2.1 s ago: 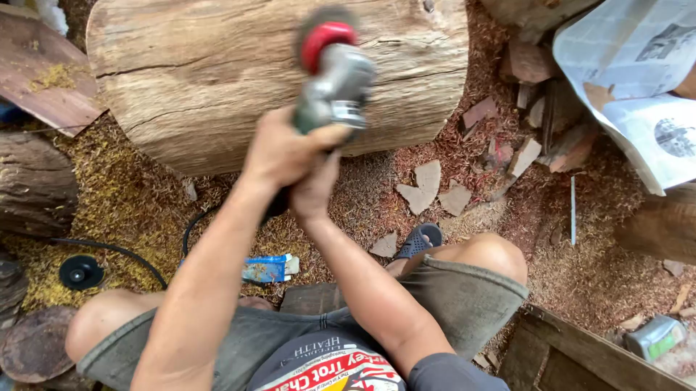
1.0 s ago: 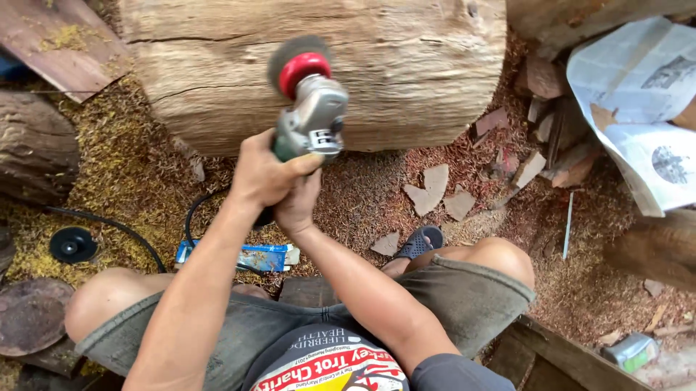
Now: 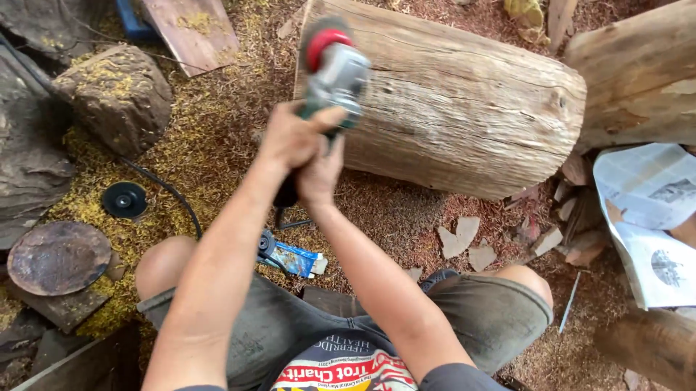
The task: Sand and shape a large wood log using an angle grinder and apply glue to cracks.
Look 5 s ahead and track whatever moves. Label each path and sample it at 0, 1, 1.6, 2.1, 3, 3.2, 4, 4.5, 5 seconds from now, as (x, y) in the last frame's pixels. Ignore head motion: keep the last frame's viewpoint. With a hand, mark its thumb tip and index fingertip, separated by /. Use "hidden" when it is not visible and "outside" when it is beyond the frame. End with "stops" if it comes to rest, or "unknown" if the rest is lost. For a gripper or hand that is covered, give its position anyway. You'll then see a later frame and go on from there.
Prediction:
green angle grinder with red wire cup brush: (324, 103) (275, 104) (287, 156) (270, 85) (299, 91) (284, 83) (327, 94) (358, 115) (375, 119)
left hand: (340, 117)/(331, 116) (266, 100)/(279, 101) (281, 169)/(279, 159) (265, 74)/(278, 77) (296, 75)/(298, 88) (284, 84)/(284, 93) (332, 78)/(332, 90) (357, 97)/(356, 105) (374, 110)/(368, 111)
right hand: (319, 133)/(322, 119) (257, 128)/(279, 118) (267, 183)/(286, 161) (251, 109)/(278, 96) (285, 112)/(299, 104) (275, 111)/(290, 108) (315, 113)/(328, 108) (341, 137)/(353, 126) (367, 143)/(372, 129)

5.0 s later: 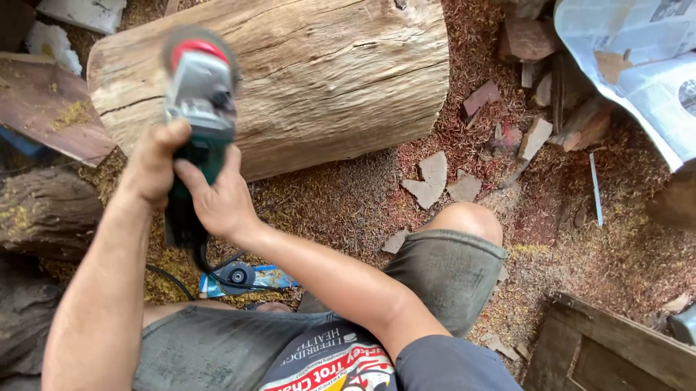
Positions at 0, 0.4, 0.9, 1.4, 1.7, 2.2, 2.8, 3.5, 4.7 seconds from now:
green angle grinder with red wire cup brush: (198, 130) (211, 120) (211, 110) (242, 133) (226, 93) (256, 110) (259, 73) (289, 67) (328, 54)
left hand: (180, 126)/(205, 122) (200, 116)/(219, 118) (191, 96)/(222, 102) (227, 129)/(239, 132) (210, 67)/(235, 78) (250, 91)/(264, 90) (259, 40)/(269, 63) (296, 31)/(303, 58) (348, 29)/(333, 49)
right hand: (181, 164)/(212, 138) (195, 151)/(224, 132) (197, 143)/(234, 124) (221, 164)/(245, 145) (210, 123)/(242, 111) (228, 131)/(260, 114) (240, 95)/(263, 86) (264, 86)/(284, 87) (326, 70)/(311, 65)

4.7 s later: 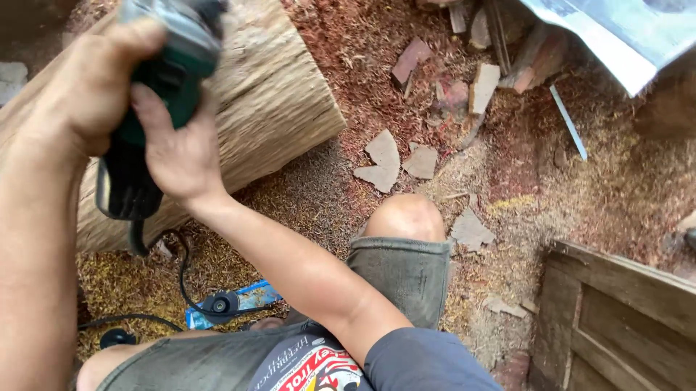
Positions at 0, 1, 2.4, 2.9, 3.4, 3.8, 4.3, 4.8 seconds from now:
green angle grinder with red wire cup brush: (163, 74) (164, 72) (199, 82) (154, 51) (122, 44) (153, 74) (113, 114) (229, 107)
left hand: (163, 40)/(181, 60) (145, 27)/(170, 42) (199, 70)/(193, 82) unknown
right hand: (148, 102)/(161, 90) (139, 108)/(158, 95) (182, 115)/(203, 80) (152, 65)/(155, 56) (108, 80)/(114, 80) (127, 102)/(145, 87) (102, 145)/(154, 126) (227, 145)/(231, 124)

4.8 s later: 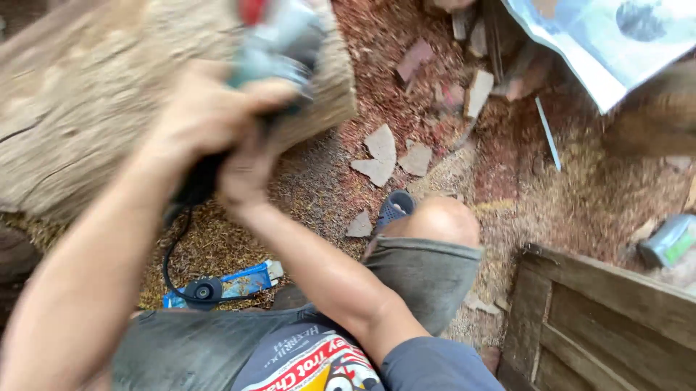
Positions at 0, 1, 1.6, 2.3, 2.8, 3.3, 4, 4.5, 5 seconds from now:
green angle grinder with red wire cup brush: (259, 89) outside outside outside outside outside outside outside outside
large pale cracked wood log: (152, 81) (152, 81) (152, 81) (183, 82) (203, 82) (172, 73) (198, 110) (196, 131) (222, 99)
left hand: (287, 97)/(265, 91) (62, 205)/(81, 192) (85, 238)/(113, 218) outside outside outside (44, 171)/(23, 194) (82, 157)/(54, 174) (17, 154)/(33, 166)
right hand: (246, 127)/(250, 107) (79, 226)/(99, 199) (133, 237)/(138, 213) unknown

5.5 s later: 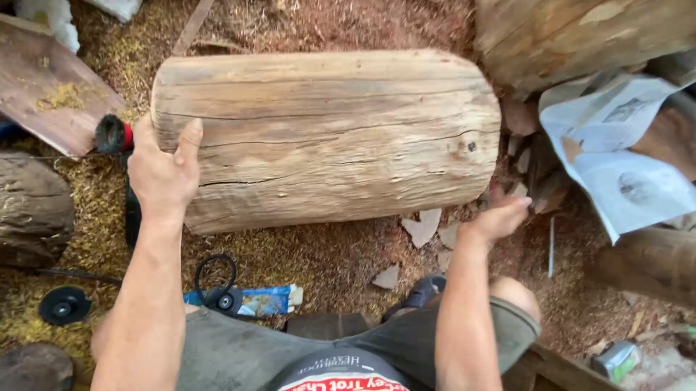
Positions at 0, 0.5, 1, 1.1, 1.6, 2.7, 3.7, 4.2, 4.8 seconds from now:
green angle grinder with red wire cup brush: (127, 174) (127, 174) (127, 174) (127, 174) (127, 174) (127, 174) (140, 161) (43, 158) (205, 247)
large pale cracked wood log: (324, 139) (318, 119) (318, 131) (328, 127) (336, 126) (297, 82) (319, 137) stops
left hand: (197, 123)/(163, 115) (200, 145)/(169, 125) (250, 244)/(207, 243) (272, 233)/(223, 227) (255, 232)/(192, 196) (169, 90)/(151, 54) (168, 201)/(130, 183) (109, 188)/(98, 166) (192, 266)/(205, 222)
right hand: (515, 178)/(497, 181) (474, 104)/(450, 107) (457, 70)/(429, 68) (477, 43)/(448, 50) (423, 36)/(445, 34) (444, 58)/(464, 69) (285, 259)/(283, 246) (273, 236)/(270, 221) (214, 246)/(216, 210)

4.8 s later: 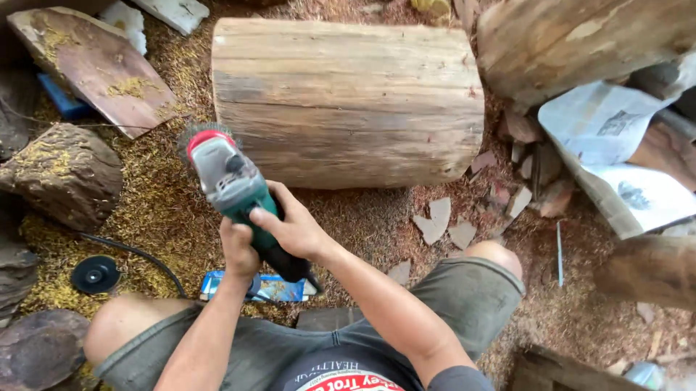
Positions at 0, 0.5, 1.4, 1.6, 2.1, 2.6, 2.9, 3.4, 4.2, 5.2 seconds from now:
green angle grinder with red wire cup brush: (246, 204) (266, 178) (271, 180) (289, 176) (322, 183) (320, 212) (321, 218) (335, 218) (390, 213) (404, 206)
left hand: (231, 224)/(244, 192) (243, 183)/(265, 168) (269, 187)/(274, 178) (297, 189)/(298, 180) (332, 205)/(329, 195) (321, 225)/(320, 214) (321, 231)/(318, 215) (333, 239)/(333, 222) (394, 230)/(384, 215) (417, 220)/(411, 208)
right hand: (252, 209)/(255, 179) (261, 196)/(282, 167) (272, 206)/(285, 176) (295, 210)/(304, 186) (320, 213)/(330, 197) (315, 235)/(328, 215) (315, 240)/(327, 214) (341, 242)/(347, 215) (382, 237)/(386, 217) (408, 229)/(401, 215)

